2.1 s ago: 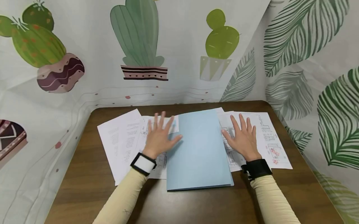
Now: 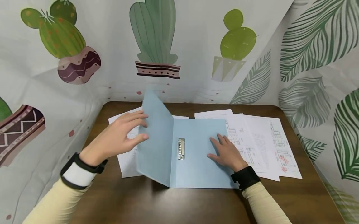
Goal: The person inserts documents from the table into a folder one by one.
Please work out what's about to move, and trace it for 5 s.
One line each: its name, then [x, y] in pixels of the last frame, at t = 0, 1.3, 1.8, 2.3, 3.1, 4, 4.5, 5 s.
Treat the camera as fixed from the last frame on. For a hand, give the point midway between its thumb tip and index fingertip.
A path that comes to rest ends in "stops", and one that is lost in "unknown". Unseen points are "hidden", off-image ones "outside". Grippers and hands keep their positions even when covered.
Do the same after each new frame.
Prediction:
left hand: [145, 133] [167, 149] [174, 152] stops

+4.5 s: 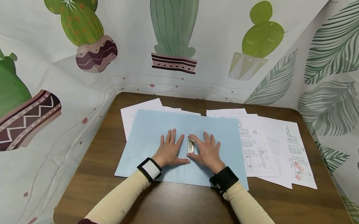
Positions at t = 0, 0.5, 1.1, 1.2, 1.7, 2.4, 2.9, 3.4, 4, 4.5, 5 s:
right hand: [186, 146] [185, 148] [184, 144] [184, 141] [186, 129] [187, 129] [187, 129] [201, 121] [239, 124] [267, 132] [282, 140]

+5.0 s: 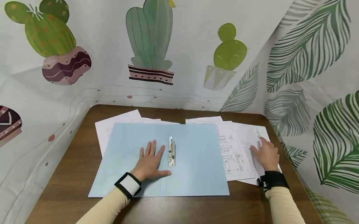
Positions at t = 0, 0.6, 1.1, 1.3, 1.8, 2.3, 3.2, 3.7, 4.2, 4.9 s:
printed text sheet: [246, 152] [246, 152] [246, 152] [246, 152] [245, 152] [246, 152] [247, 149] [257, 138] [274, 130] [266, 128]
right hand: [254, 143] [254, 144] [253, 146] [253, 146] [252, 145] [253, 144] [258, 145] [274, 130] [299, 120] [292, 121]

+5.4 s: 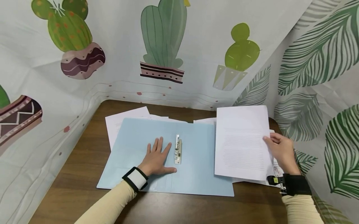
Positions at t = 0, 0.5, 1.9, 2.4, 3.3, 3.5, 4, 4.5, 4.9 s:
printed text sheet: [243, 142] [219, 151] [202, 155] stops
right hand: [262, 135] [236, 143] [218, 147] [217, 148] [217, 149] [217, 148] [217, 145] stops

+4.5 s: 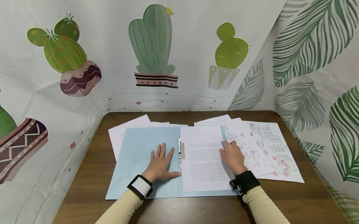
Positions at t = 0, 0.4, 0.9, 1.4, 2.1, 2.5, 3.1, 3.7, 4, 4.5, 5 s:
right hand: [219, 145] [219, 145] [222, 138] [240, 132] [274, 139] [280, 145] [279, 149] stops

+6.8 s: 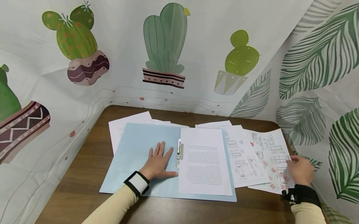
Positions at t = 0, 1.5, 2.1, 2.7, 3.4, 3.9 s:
drawing sheet with red stamps: [268, 161] [265, 134] [228, 149] [215, 156] [205, 159] [204, 160]
right hand: [288, 159] [291, 134] [249, 145] [234, 151] [224, 154] [222, 156]

